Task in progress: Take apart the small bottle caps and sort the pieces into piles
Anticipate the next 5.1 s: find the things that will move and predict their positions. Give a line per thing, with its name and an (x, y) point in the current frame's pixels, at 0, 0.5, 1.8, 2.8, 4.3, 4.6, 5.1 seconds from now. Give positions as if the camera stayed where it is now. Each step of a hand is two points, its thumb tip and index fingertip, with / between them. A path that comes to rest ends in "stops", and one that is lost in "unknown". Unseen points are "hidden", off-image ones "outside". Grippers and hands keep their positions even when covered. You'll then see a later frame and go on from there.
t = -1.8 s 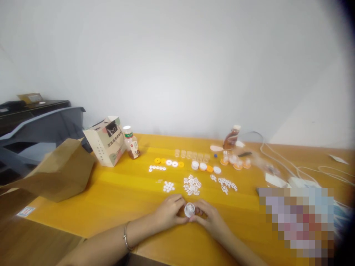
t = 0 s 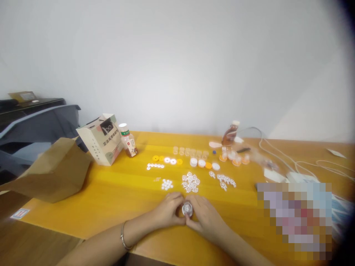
clear plastic cap cover: (187, 208) (194, 198) (171, 150) stops
white plastic ring insert: hidden (187, 208) (188, 207) (189, 211) (188, 190) stops
left hand: (185, 219)/(186, 208) (187, 219)/(190, 207) (172, 151)/(171, 146) (189, 209)/(191, 212) (186, 192)/(190, 186) (186, 193)/(190, 188) (185, 195)/(190, 189)
right hand: (187, 213)/(186, 208) (193, 203)/(191, 193) (189, 212)/(188, 208) (188, 217)/(188, 217) (189, 186)/(187, 187) (188, 188)/(183, 189) (190, 188)/(185, 191)

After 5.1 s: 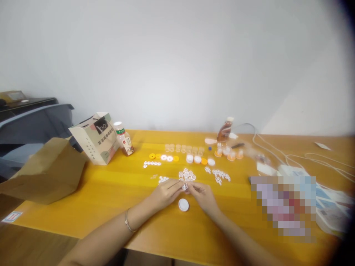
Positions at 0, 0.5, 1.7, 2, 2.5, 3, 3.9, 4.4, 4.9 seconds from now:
left hand: (181, 190)/(186, 184) (182, 188)/(184, 182) (178, 183)/(182, 175) (177, 183)/(183, 174) (182, 186)/(183, 180) (184, 184)/(184, 187) (184, 193)/(186, 184) (178, 185)/(184, 182) (178, 179)/(182, 175)
right hand: (186, 183)/(181, 186) (188, 180)/(185, 183) (186, 175)/(184, 173) (186, 174)/(185, 170) (187, 187)/(185, 184) (187, 183)/(186, 189) (184, 185)/(184, 187) (196, 173)/(196, 175) (192, 173)/(190, 172)

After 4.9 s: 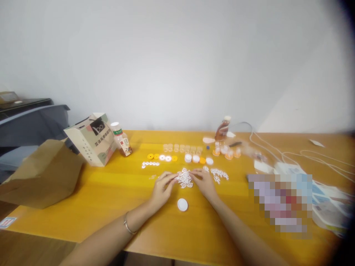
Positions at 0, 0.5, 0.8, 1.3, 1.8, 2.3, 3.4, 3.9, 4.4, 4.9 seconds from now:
round white cap: (183, 204) (183, 204) (183, 204) (183, 204) (184, 202) (206, 166) (210, 161) stops
small white plastic clip: hidden (184, 185) (223, 173) (225, 178) (225, 177) hidden hidden hidden hidden hidden
small white plastic plug: hidden hidden hidden hidden hidden (182, 203) (182, 204) (182, 202) (166, 183) (166, 182)
left hand: (176, 180)/(180, 175) (183, 188)/(182, 184) (183, 198)/(183, 190) (180, 214)/(181, 200) (180, 212)/(181, 200) (179, 210)/(182, 200) (180, 211)/(186, 197) (182, 203)/(182, 203) (168, 184)/(166, 185) (166, 182)/(161, 185)
right hand: (190, 173)/(189, 172) (185, 185)/(182, 184) (222, 171)/(221, 170) (225, 178)/(226, 178) (184, 209)/(186, 200) (205, 169)/(204, 163) (184, 215)/(185, 198) (182, 212)/(185, 203) stops

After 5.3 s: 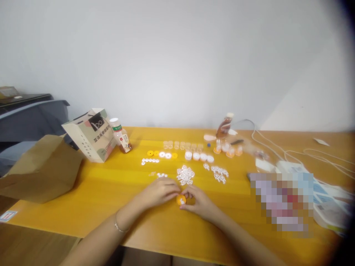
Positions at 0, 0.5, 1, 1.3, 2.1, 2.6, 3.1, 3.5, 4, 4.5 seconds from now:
small white plastic plug: (182, 202) hidden hidden hidden (162, 176) hidden hidden hidden hidden hidden
left hand: (178, 193)/(179, 192) (183, 200)/(184, 202) (184, 202)/(184, 200) (185, 203)/(184, 201) (162, 176)/(159, 178) (168, 181)/(165, 181) (180, 197)/(178, 197) (180, 200)/(179, 199) (182, 199)/(181, 198) (150, 170)/(150, 172)

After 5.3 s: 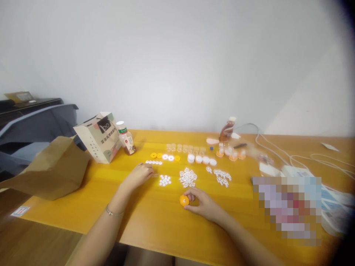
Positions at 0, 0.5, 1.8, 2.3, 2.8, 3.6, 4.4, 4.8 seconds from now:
orange cap base: (184, 200) (188, 197) hidden (159, 155) stops
small white disc: hidden hidden (184, 201) hidden hidden (151, 163) stops
orange bottle cap: (233, 157) (233, 157) (233, 157) (234, 159) (235, 162) (187, 205) (187, 201) (187, 201)
clear plastic cap cover: (233, 154) (233, 154) (233, 154) (234, 157) (235, 160) (187, 203) (187, 198) (188, 199)
left hand: (154, 172)/(152, 176) (184, 202)/(187, 205) (165, 162)/(167, 161) (187, 206)/(187, 204) (164, 173)/(165, 175) (150, 164)/(152, 161) (191, 208)/(184, 201) (188, 210)/(185, 201)
right hand: (187, 206)/(185, 200) (187, 202)/(185, 194) (224, 162)/(223, 160) unknown

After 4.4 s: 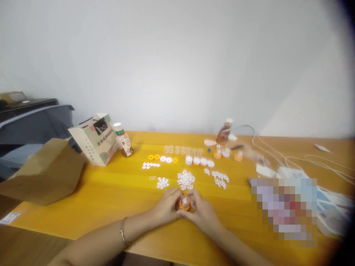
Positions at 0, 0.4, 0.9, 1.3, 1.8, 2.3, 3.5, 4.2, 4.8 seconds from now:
clear plastic cap cover: (185, 202) (186, 203) (186, 203) (186, 203) (185, 204) (185, 203) (173, 150) stops
white plastic ring insert: (185, 201) (186, 202) (186, 202) (186, 202) (186, 203) (185, 202) (185, 203) (184, 199) (191, 187)
left hand: (188, 212)/(182, 204) (185, 213)/(182, 204) (184, 213)/(183, 204) (185, 212)/(184, 205) (185, 212)/(182, 205) (185, 214)/(183, 205) (187, 215)/(185, 203) (188, 214)/(187, 201) (185, 213)/(189, 202)
right hand: (179, 210)/(186, 200) (184, 211)/(182, 190) (186, 209)/(183, 197) (185, 209)/(182, 199) (185, 205)/(184, 206) (184, 210)/(182, 202) (170, 153)/(172, 148) (184, 205)/(183, 203) (189, 190)/(190, 191)

